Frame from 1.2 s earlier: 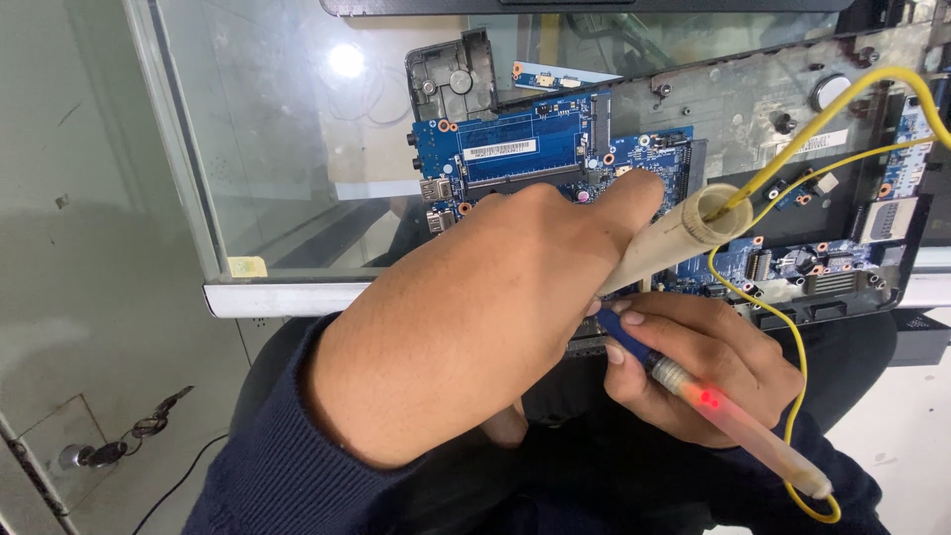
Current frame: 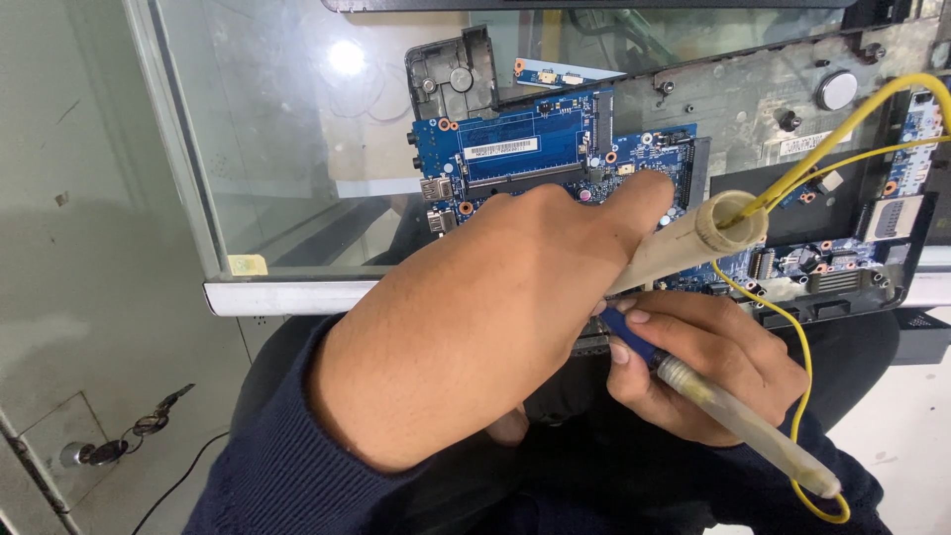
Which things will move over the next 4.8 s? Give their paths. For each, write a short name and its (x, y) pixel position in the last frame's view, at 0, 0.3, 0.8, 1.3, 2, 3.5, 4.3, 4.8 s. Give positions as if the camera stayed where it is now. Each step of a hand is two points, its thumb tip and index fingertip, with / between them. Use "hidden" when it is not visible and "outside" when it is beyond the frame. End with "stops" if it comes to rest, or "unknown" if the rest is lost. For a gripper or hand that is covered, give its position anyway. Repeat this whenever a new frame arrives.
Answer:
left hand: (514, 381)/(626, 261) (534, 357)/(629, 259) (513, 377)/(624, 254) (505, 389)/(620, 267) (498, 392)/(620, 269) (533, 370)/(633, 260) (529, 365)/(635, 256) (497, 380)/(627, 265)

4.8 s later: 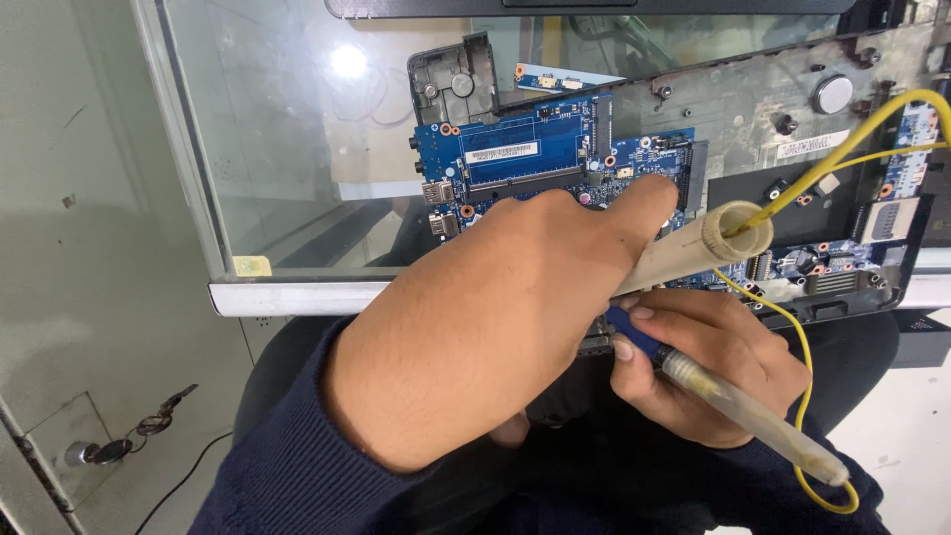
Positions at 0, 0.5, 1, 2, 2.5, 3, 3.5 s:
cream tube probe with yellow wire: (694, 248) (690, 252) (666, 283) hidden outside (606, 276) outside
clear LED tester pen with blue grip: (725, 397) (722, 398) (746, 388) outside outside (647, 358) hidden
left hand: (497, 378)/(624, 264) (513, 375)/(625, 271) (634, 338)/(686, 244) outside outside (615, 251)/(632, 308) outside
right hand: (615, 338)/(645, 316) (617, 340)/(643, 320) (660, 370)/(666, 346) unknown

